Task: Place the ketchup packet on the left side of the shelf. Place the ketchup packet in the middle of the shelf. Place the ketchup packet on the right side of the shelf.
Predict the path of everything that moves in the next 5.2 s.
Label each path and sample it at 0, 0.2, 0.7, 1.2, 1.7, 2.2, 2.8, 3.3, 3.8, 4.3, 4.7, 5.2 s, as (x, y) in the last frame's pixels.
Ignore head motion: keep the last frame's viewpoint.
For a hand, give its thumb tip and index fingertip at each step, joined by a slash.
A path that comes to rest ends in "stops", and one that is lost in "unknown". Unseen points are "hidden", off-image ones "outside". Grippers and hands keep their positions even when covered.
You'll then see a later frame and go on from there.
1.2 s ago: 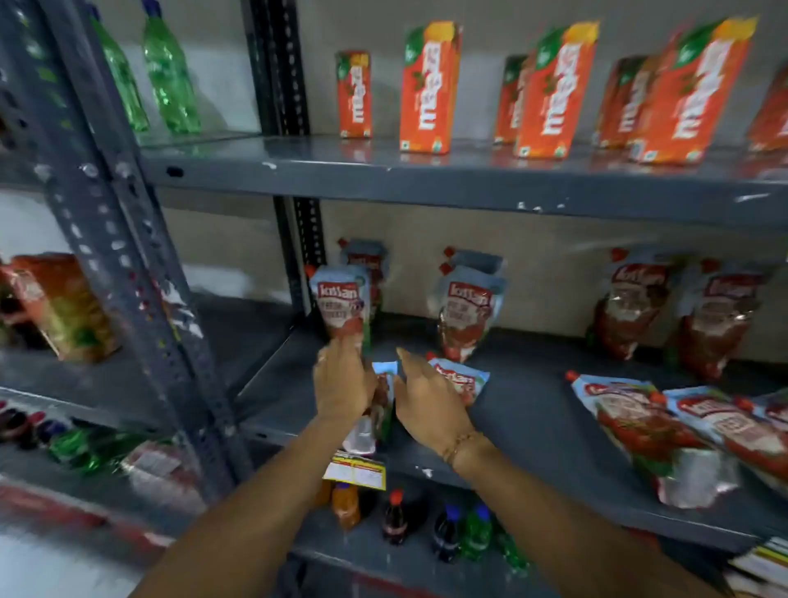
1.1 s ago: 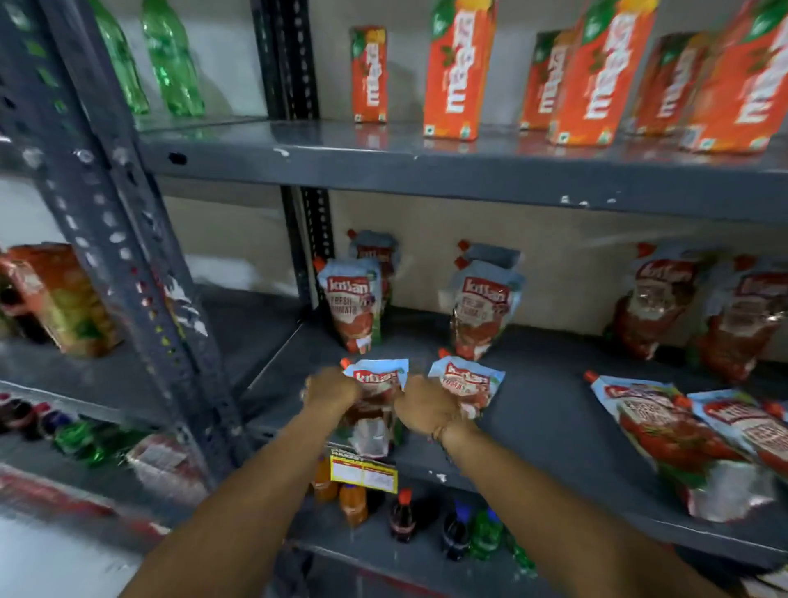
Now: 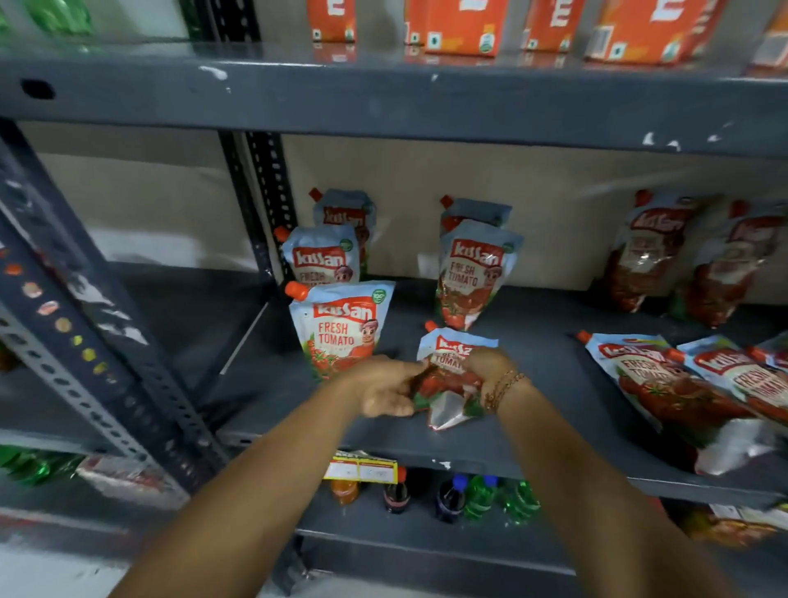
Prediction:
small Kissan ketchup pouch: (451, 374) (454, 356) (456, 328) stops
large Kissan ketchup pouch: (669, 395) (669, 395) (669, 395) (687, 395) (693, 337) (675, 335) (712, 342) stops
large Kissan ketchup pouch: (747, 382) (747, 382) (747, 382) (747, 382) (747, 382) outside (784, 343) outside outside outside outside outside
large Kissan ketchup pouch: (776, 355) (776, 355) (776, 355) (776, 355) (776, 355) (776, 355) (776, 355) outside outside outside outside outside
left hand: (431, 367)/(427, 381) (443, 378)/(440, 368) (449, 364)/(446, 371) (670, 388)/(656, 383) (662, 346)/(635, 337) (647, 377)/(618, 397) (777, 344)/(751, 324) outside outside outside outside (786, 316)/(717, 322)

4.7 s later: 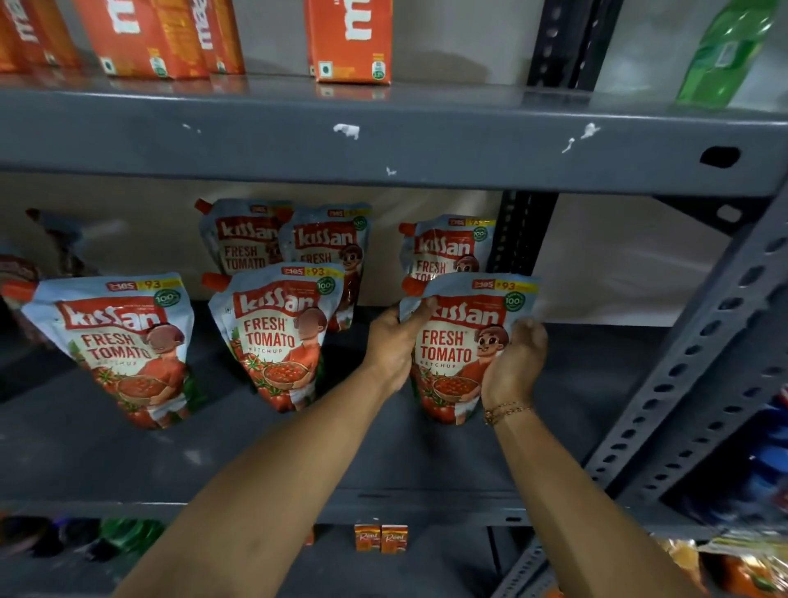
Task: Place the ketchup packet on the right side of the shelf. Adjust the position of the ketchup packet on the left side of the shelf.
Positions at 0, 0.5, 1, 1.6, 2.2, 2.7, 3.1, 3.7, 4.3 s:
large Kissan ketchup pouch: (118, 349) (118, 349) (118, 349) (118, 349) (179, 334) (216, 337) stops
large Kissan ketchup pouch: (276, 335) (289, 333) (324, 338) (352, 351) (352, 351) (352, 351) (352, 351) (352, 351) hidden
large Kissan ketchup pouch: (459, 346) (475, 352) (475, 352) (475, 352) (475, 352) (475, 352) hidden hidden hidden
left hand: (438, 306)/(441, 305) (250, 314)/(232, 323) (288, 298)/(288, 299) (73, 326)/(92, 351) (145, 290)/(158, 309) outside outside outside outside
right hand: (525, 320)/(512, 313) (335, 300)/(331, 285) (371, 294)/(364, 289) (204, 319)/(213, 306) (241, 295)/(238, 290) (52, 356)/(39, 370) outside outside outside

